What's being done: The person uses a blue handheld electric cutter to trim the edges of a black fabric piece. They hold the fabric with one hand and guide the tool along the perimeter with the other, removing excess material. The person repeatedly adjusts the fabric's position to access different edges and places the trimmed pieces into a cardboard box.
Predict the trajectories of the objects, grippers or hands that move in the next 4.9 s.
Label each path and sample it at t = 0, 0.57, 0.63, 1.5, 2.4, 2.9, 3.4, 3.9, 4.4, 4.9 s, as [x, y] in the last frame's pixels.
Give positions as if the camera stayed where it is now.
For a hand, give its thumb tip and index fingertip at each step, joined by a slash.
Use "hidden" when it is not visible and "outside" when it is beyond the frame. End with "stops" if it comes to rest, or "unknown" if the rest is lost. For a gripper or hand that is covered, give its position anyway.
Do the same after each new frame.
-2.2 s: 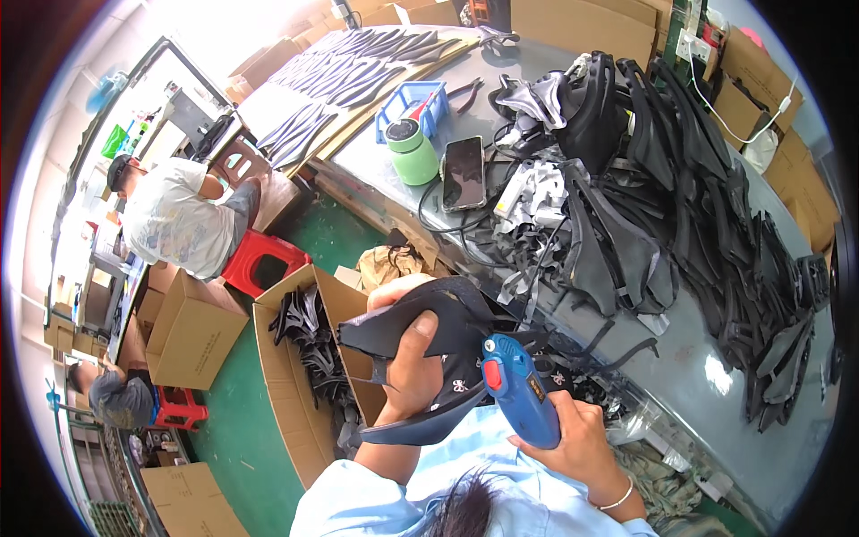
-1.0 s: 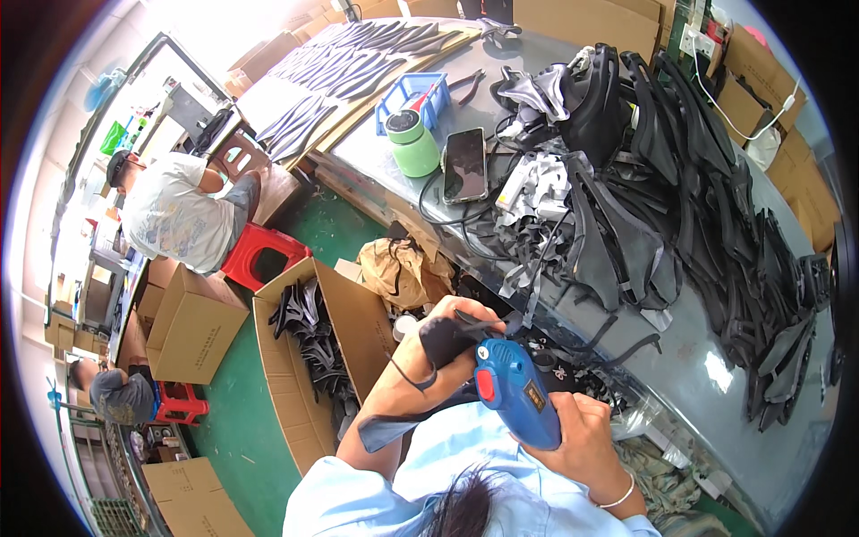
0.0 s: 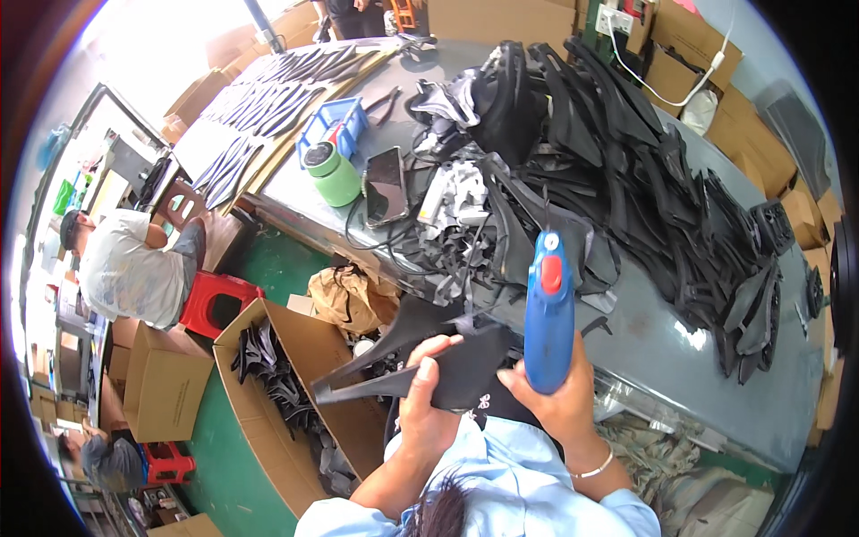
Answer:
blue handheld electric cutter: [549, 311] [492, 380] [493, 380] [492, 390] [512, 378] [513, 375] [519, 379] [600, 314] [634, 313] [671, 324]
black forked fabric piece: [436, 360] [363, 352] [364, 352] [339, 331] [281, 409] [328, 461] hidden hidden hidden hidden
black forked fabric piece: [570, 242] [570, 242] [570, 242] [570, 242] [570, 242] [570, 242] [570, 242] [543, 280] [562, 326] [587, 343]
black forked fabric piece: hidden hidden hidden hidden hidden hidden hidden hidden [541, 269] [522, 222]
left hand: [423, 367]/[441, 339] [368, 378]/[380, 343] [371, 381]/[382, 344] [356, 350]/[374, 322] [274, 420]/[278, 417] [350, 456]/[351, 453] [502, 231]/[492, 232] [501, 297]/[509, 286] [517, 355]/[515, 347] [498, 240]/[485, 211]
right hand: [504, 378]/[540, 348] [487, 431]/[517, 396] [488, 431]/[517, 396] [503, 430]/[521, 399] [507, 425]/[527, 393] [507, 423]/[526, 390] [504, 420]/[536, 392] [560, 353]/[587, 342] [599, 346]/[622, 323] [629, 358]/[647, 332]

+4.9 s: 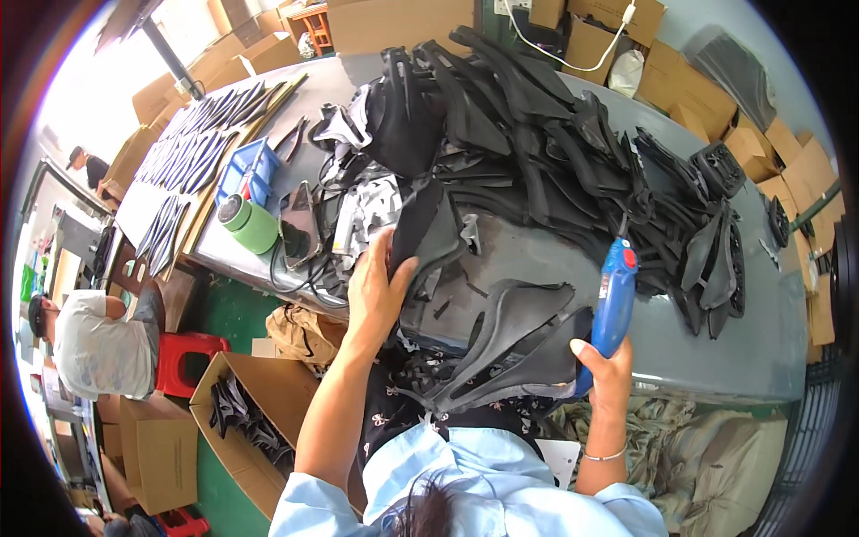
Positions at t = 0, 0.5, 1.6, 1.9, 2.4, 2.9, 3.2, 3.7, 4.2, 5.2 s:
blue handheld electric cutter: [612, 302] [521, 321] [467, 321] [467, 330] [465, 333] [455, 321] [479, 312] [475, 343] [414, 420] [463, 343]
black forked fabric piece: [517, 344] [463, 393] [421, 425] [414, 426] [421, 435] [410, 432] [420, 411] [395, 383] [343, 366] [436, 408]
black forked fabric piece: [427, 235] [422, 254] stops
left hand: [408, 258]/[388, 232] [455, 353]/[446, 325] [457, 402]/[462, 368] [446, 405]/[450, 373] [447, 405]/[451, 383] [438, 408]/[440, 380] [324, 385]/[395, 372] [344, 380]/[352, 359] [325, 405]/[317, 378] [425, 416]/[423, 381]
right hand: [572, 347]/[588, 314] [508, 382]/[521, 340] [457, 390]/[483, 342] [454, 395]/[481, 350] [455, 377]/[476, 344] [442, 379]/[462, 343] [469, 383]/[476, 342] [453, 410]/[484, 369] [424, 461]/[442, 427] [443, 414]/[474, 368]

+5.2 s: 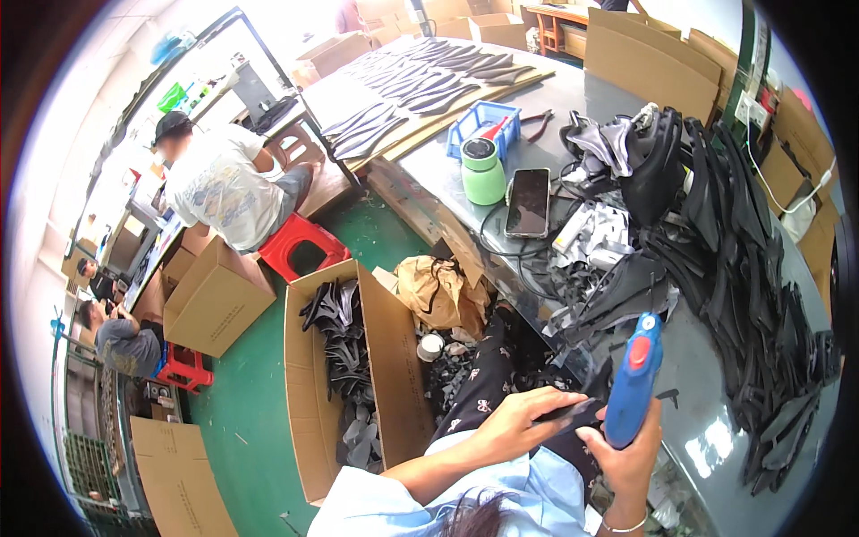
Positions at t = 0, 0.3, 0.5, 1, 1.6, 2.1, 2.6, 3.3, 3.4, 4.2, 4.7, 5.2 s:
blue handheld electric cutter: [632, 381] [642, 367] [670, 366] [669, 350] [552, 408] [563, 409] [559, 413] [554, 416] [554, 416] [544, 424] [548, 430] [589, 413]
black forked fabric piece: [570, 423] [562, 453] [564, 437] [520, 397] [453, 372] [451, 354] [450, 352] [455, 365] [454, 365] [468, 315] [480, 358] [496, 372]
left hand: [567, 425]/[585, 395] [578, 433]/[593, 407] [569, 385]/[574, 380] [567, 393]/[593, 377] [456, 369]/[478, 319] [476, 349]/[506, 319] [497, 344]/[515, 318] [510, 354]/[504, 322] [511, 355]/[504, 322] [517, 375]/[539, 353] [551, 393]/[562, 373] [539, 421]/[547, 399]
right hand: [581, 431]/[625, 406] [604, 416]/[636, 393] [629, 415]/[654, 384] [617, 402]/[645, 369] [528, 458]/[569, 423] [547, 458]/[584, 424] [553, 462]/[585, 425] [545, 464]/[577, 430] [545, 464]/[576, 430] [546, 469]/[571, 438] [531, 486]/[562, 448] [549, 463]/[593, 424]

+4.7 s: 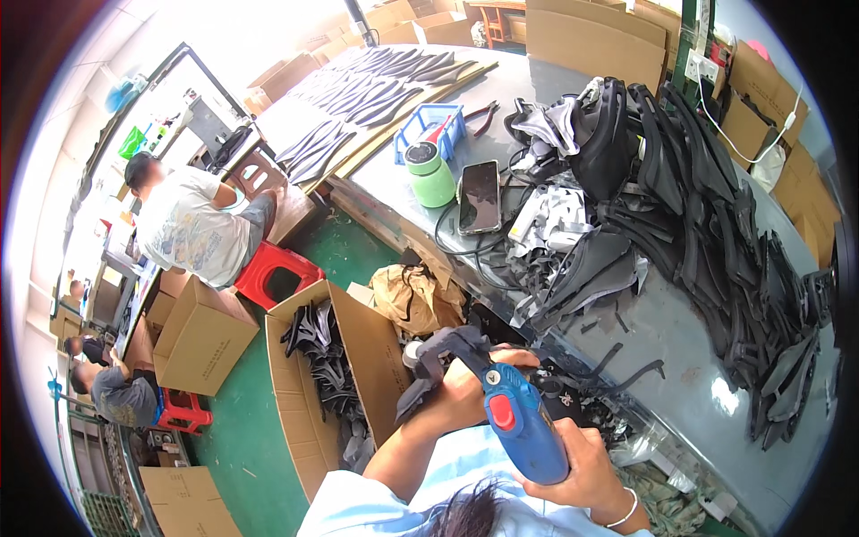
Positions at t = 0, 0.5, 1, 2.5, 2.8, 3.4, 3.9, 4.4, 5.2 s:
blue handheld electric cutter: [525, 423] [563, 401] [512, 426] [535, 424] [526, 427] [525, 414] [524, 414] [523, 411] [518, 417]
black forked fabric piece: [446, 360] [468, 371] [441, 369] [368, 339] [370, 352] [420, 333] [435, 360] [441, 374] [449, 373]
left hand: [523, 385]/[532, 363] [518, 414]/[523, 391] [455, 335]/[455, 308] [473, 386]/[487, 367] [475, 391]/[496, 369] [442, 342]/[439, 296] [448, 357]/[422, 319] [467, 370]/[451, 332] [472, 377]/[491, 345]
right hand: [517, 481]/[542, 439] [531, 456]/[569, 412] [509, 476]/[537, 435] [550, 460]/[566, 434] [543, 463]/[558, 438] [531, 457]/[548, 424] [523, 460]/[547, 427] stops

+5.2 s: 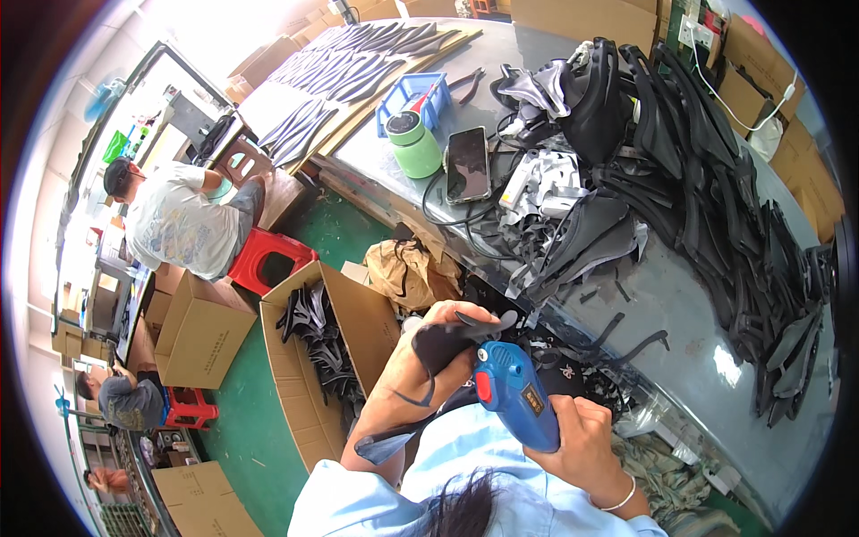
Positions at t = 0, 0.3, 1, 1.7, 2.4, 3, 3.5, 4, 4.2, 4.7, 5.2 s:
blue handheld electric cutter: [517, 395] [524, 395] [549, 334] [533, 387] [522, 402] [555, 359] [609, 303] [608, 293] [614, 293] [524, 387] [528, 388]
black forked fabric piece: [440, 352] [426, 350] [476, 417] [448, 378] [456, 371] [478, 410] [500, 364] [486, 348] [474, 354] [408, 335] [408, 331]
left hand: [465, 355]/[483, 320] [455, 344]/[458, 309] [521, 414]/[533, 386] [483, 362]/[489, 322] [490, 365]/[499, 328] [502, 425]/[530, 380] [508, 389]/[534, 359] [487, 378]/[506, 358] [479, 377]/[487, 345] [405, 371]/[407, 338] [414, 368]/[429, 329]
right hand: [524, 439]/[546, 406] [535, 438]/[556, 403] [535, 397]/[565, 351] [541, 430]/[560, 392] [534, 446]/[548, 410] [532, 423]/[559, 379] [556, 363]/[587, 335] [562, 351]/[592, 325] [557, 348]/[598, 325] [513, 437]/[546, 398] [523, 437]/[550, 397]

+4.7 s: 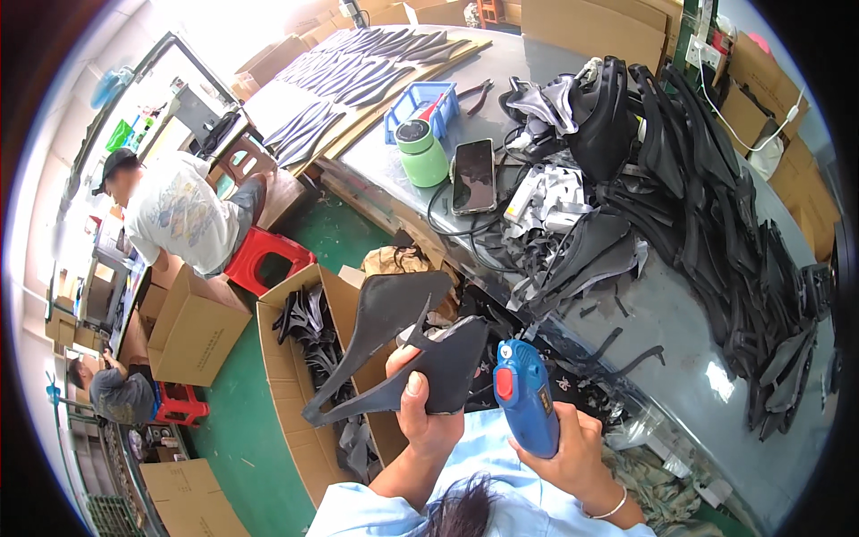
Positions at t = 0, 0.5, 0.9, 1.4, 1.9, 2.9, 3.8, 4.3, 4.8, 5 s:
blue handheld electric cutter: [525, 397] [529, 399] [522, 403] [547, 390] [557, 388] [669, 354] [648, 323] [628, 335] [656, 330] [650, 331]
black forked fabric piece: [413, 342] [414, 339] [407, 337] [355, 358] [359, 441] hidden hidden hidden hidden hidden
black forked fabric piece: [591, 254] [591, 254] [591, 254] [591, 254] [591, 254] [608, 262] [579, 346] [558, 347] [572, 374] [561, 369]
left hand: [412, 379]/[414, 345] [421, 376]/[436, 338] [427, 364]/[442, 333] [344, 373]/[346, 368] [377, 466]/[379, 465] [580, 248]/[564, 232] [542, 329]/[529, 320] [514, 328]/[507, 326] [499, 339]/[503, 348] [522, 369]/[505, 346]
right hand: [512, 446]/[546, 409] [523, 447]/[551, 408] [532, 445]/[551, 407] [537, 436]/[560, 404] [544, 430]/[568, 406] [623, 382]/[647, 376] [605, 362]/[638, 350] [590, 370]/[623, 355] [618, 376]/[640, 348] [611, 378]/[634, 347]

